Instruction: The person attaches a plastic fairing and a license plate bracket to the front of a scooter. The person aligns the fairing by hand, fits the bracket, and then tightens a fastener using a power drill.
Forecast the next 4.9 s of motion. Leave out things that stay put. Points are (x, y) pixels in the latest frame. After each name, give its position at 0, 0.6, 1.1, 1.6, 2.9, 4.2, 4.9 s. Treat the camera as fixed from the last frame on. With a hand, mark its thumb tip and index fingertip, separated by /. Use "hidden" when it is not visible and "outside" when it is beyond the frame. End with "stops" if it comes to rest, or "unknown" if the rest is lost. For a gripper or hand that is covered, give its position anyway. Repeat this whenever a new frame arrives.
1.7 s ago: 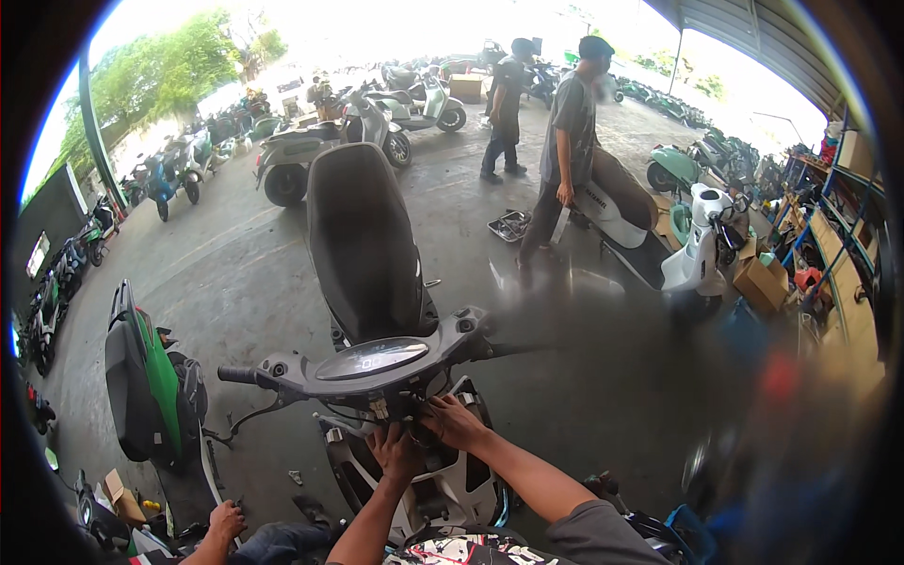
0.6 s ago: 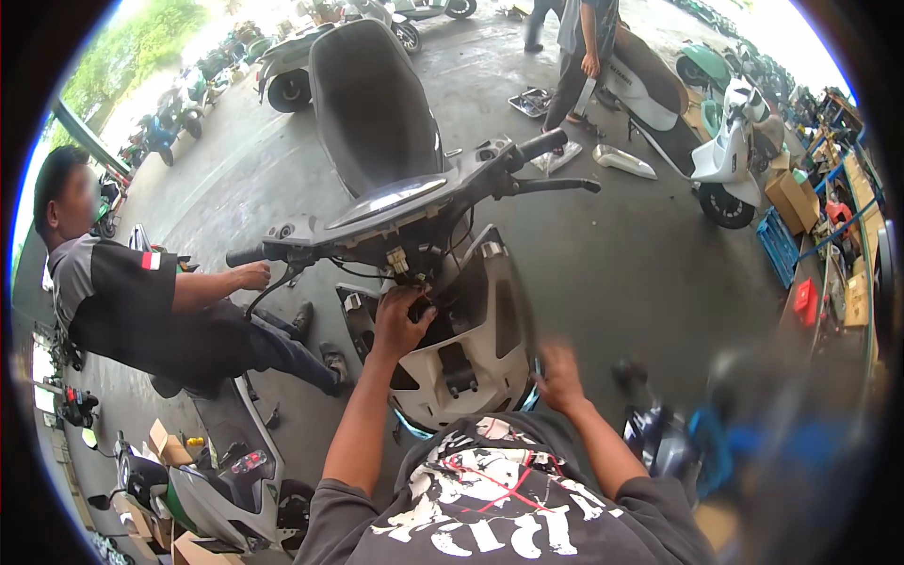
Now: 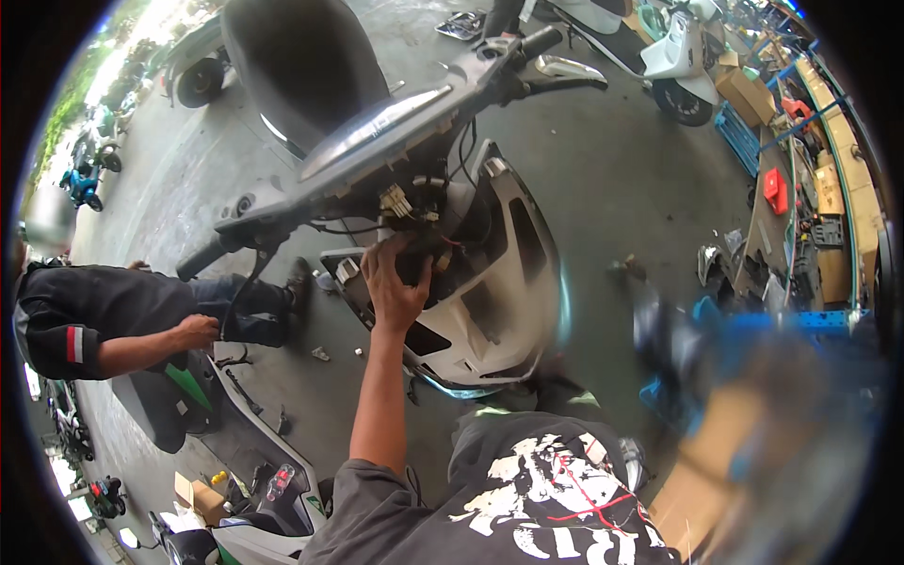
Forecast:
black and silver front fairing: (670, 339) (670, 339) (670, 339) (670, 339) (685, 368) (569, 413) (472, 298)
left hand: (426, 256)/(407, 235) (405, 310)/(375, 285) (479, 430)/(473, 414) (555, 402)/(546, 392) (607, 525)/(595, 529) (462, 485)/(464, 460) (419, 337)/(378, 343)
right hand: (594, 474)/(598, 472) (556, 538)/(555, 538) outside (609, 488)/(607, 489) (676, 362)/(676, 362) (684, 322)/(658, 311) (539, 234)/(541, 220)

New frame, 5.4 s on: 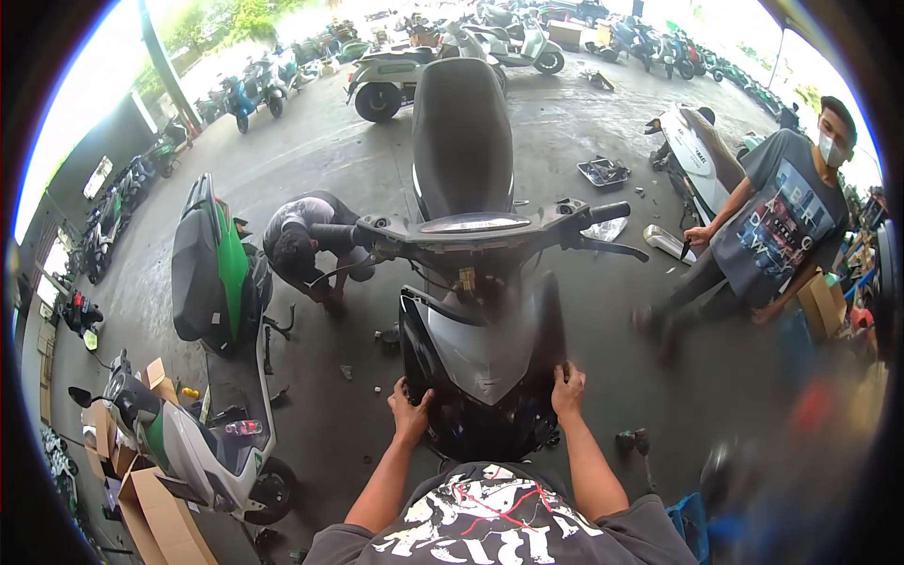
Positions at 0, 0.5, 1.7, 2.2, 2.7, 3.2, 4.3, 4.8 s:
black and silver front fairing: (483, 379) (480, 374) (481, 355) (505, 356) (514, 365) (509, 371) (496, 370) (498, 364)
left hand: (432, 392)/(402, 377) (426, 392)/(399, 377) (499, 360)/(485, 324) (506, 354)/(490, 315) (503, 352)/(486, 310) (495, 346)/(483, 302) (505, 335)/(489, 298) (511, 340)/(495, 306)
right hand: (557, 366)/(567, 359) (552, 370)/(564, 362) (556, 367)/(563, 360) (549, 370)/(563, 363) (511, 457)/(499, 463) (515, 515)/(492, 518) (507, 483)/(488, 479) (545, 413)/(563, 409)

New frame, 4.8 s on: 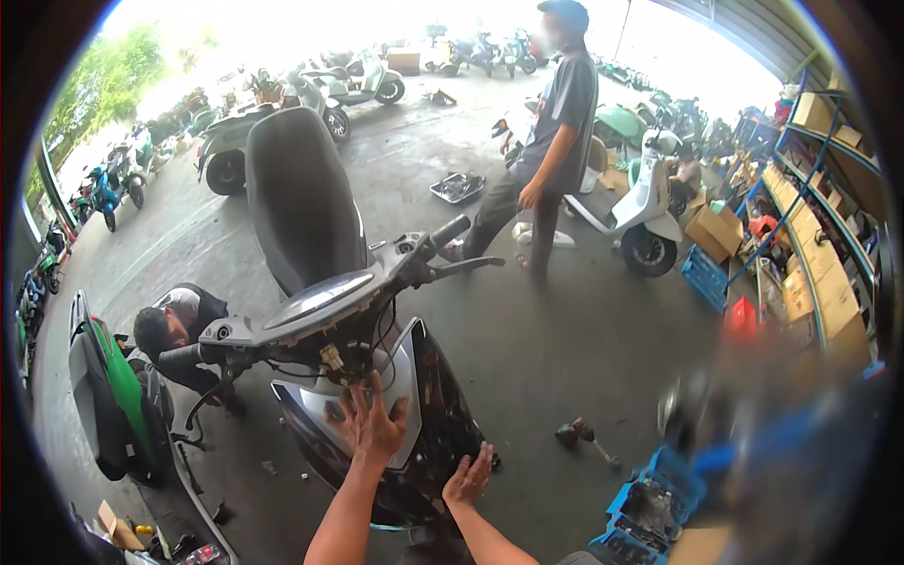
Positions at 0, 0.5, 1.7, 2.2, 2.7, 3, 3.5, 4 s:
black and silver front fairing: (395, 431) (390, 430) (432, 413) (435, 416) (419, 416) (401, 438) (395, 433) (396, 428)
left hand: (402, 399)/(373, 370) (422, 399)/(374, 362) (408, 386)/(365, 343) (400, 381)/(357, 342) (413, 380)/(368, 344) (421, 380)/(385, 352) (446, 398)/(422, 370) (419, 394)/(381, 380)
right hand: (469, 453)/(487, 441) (452, 448)/(472, 428) (461, 488)/(465, 473) (476, 509)/(477, 496) (430, 454)/(432, 426) (397, 408)/(396, 369) (407, 402)/(391, 370) (405, 417)/(381, 381)

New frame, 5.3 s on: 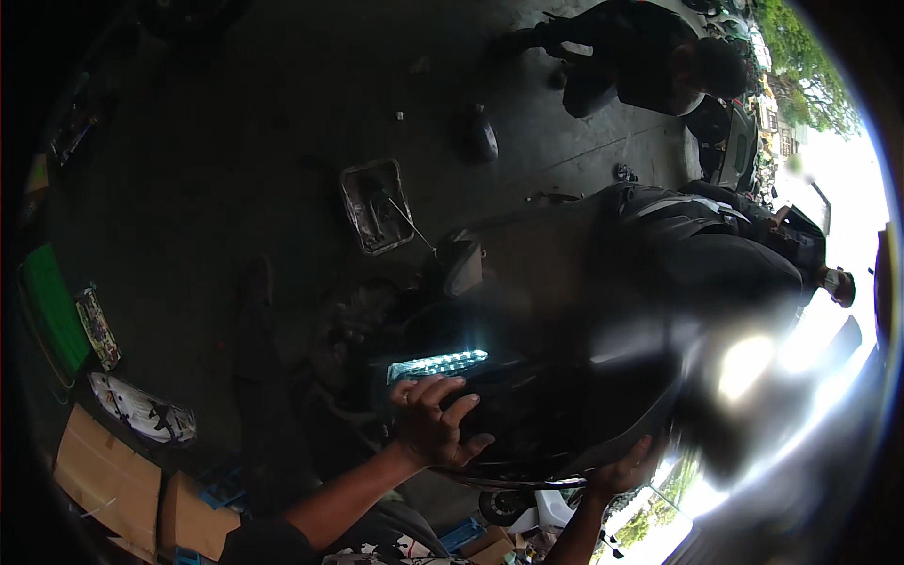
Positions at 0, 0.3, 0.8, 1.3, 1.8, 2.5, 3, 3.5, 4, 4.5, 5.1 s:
black and silver front fairing: (551, 410) (537, 417) (551, 424) (558, 416) (535, 424) (555, 407) (538, 395) (550, 388) (500, 320) (552, 408) (547, 404)
left hand: (484, 444)/(464, 409) (431, 477)/(406, 448) (506, 436)/(511, 415) (350, 459)/(320, 434) (441, 444)/(410, 413) (547, 439)/(564, 388) (535, 416)/(556, 364) (587, 429)/(634, 407) (593, 432)/(631, 396) (594, 432)/(632, 401) (597, 441)/(629, 412)
right hand: (650, 440)/(661, 428) (651, 447)/(662, 433) (656, 448)/(665, 433) (669, 439)/(680, 430) (659, 442)/(672, 428) (615, 460)/(635, 454) (528, 460)/(551, 458) (497, 449)/(509, 453) (325, 381)/(308, 345) (299, 392)/(288, 368) (329, 525)/(323, 518)

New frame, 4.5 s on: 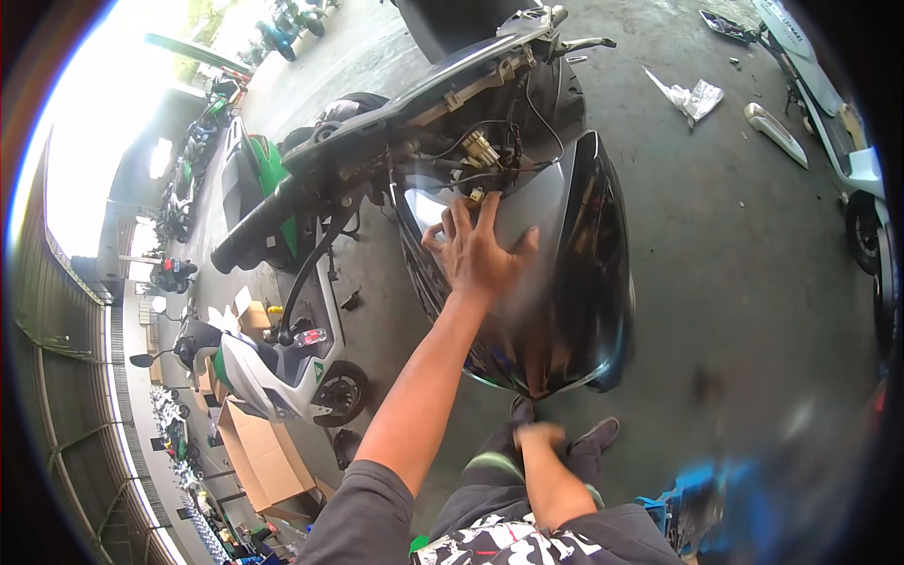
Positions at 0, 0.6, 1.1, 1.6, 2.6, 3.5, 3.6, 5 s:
left hand: (533, 234)/(493, 194) (551, 225)/(514, 186) (500, 447)/(504, 424) (474, 457)/(471, 442) (553, 452)/(534, 457) unknown
right hand: (565, 431)/(552, 428) (691, 497)/(692, 494) (627, 510)/(627, 511) (616, 519)/(616, 520) (606, 529)/(604, 527) (654, 558)/(649, 546) (663, 559)/(658, 546) (613, 557)/(607, 549)

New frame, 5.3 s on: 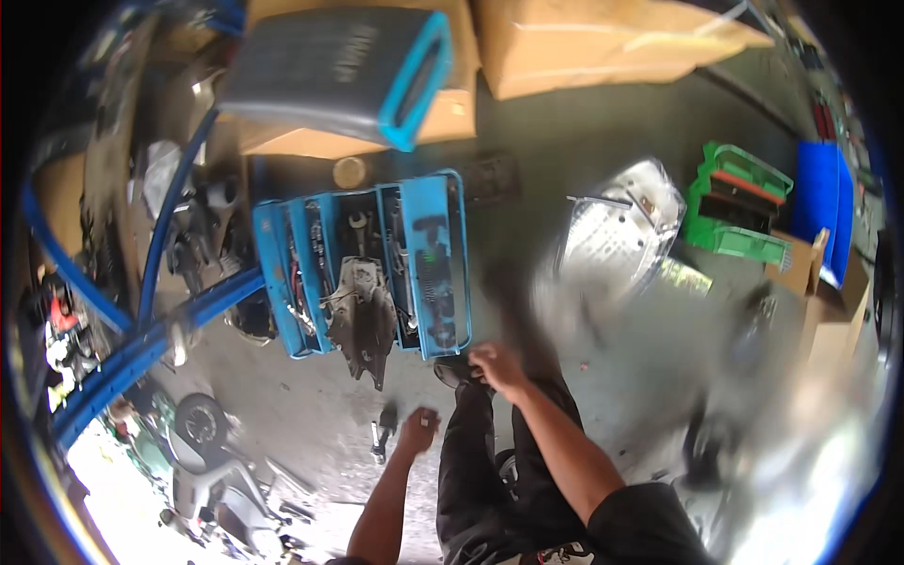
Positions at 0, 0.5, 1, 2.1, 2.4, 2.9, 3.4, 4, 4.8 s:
black rectangular license plate holder: (490, 177) (490, 177) (473, 174) (498, 279) (461, 390) (467, 551) outside outside outside
small black mounting bracket: hidden hidden hidden (527, 309) (465, 408) (461, 548) outside outside outside
left hand: (439, 418)/(433, 416) (484, 233)/(484, 237) (458, 199)/(454, 199) (457, 285)/(450, 265) (443, 378)/(428, 351) (441, 524)/(442, 500) outside/(466, 563) outside outside
right hand: (469, 353)/(470, 353) (447, 349)/(459, 335) (476, 340)/(481, 326) (513, 325)/(533, 314) (462, 397)/(459, 377) (478, 540)/(470, 522) outside outside outside

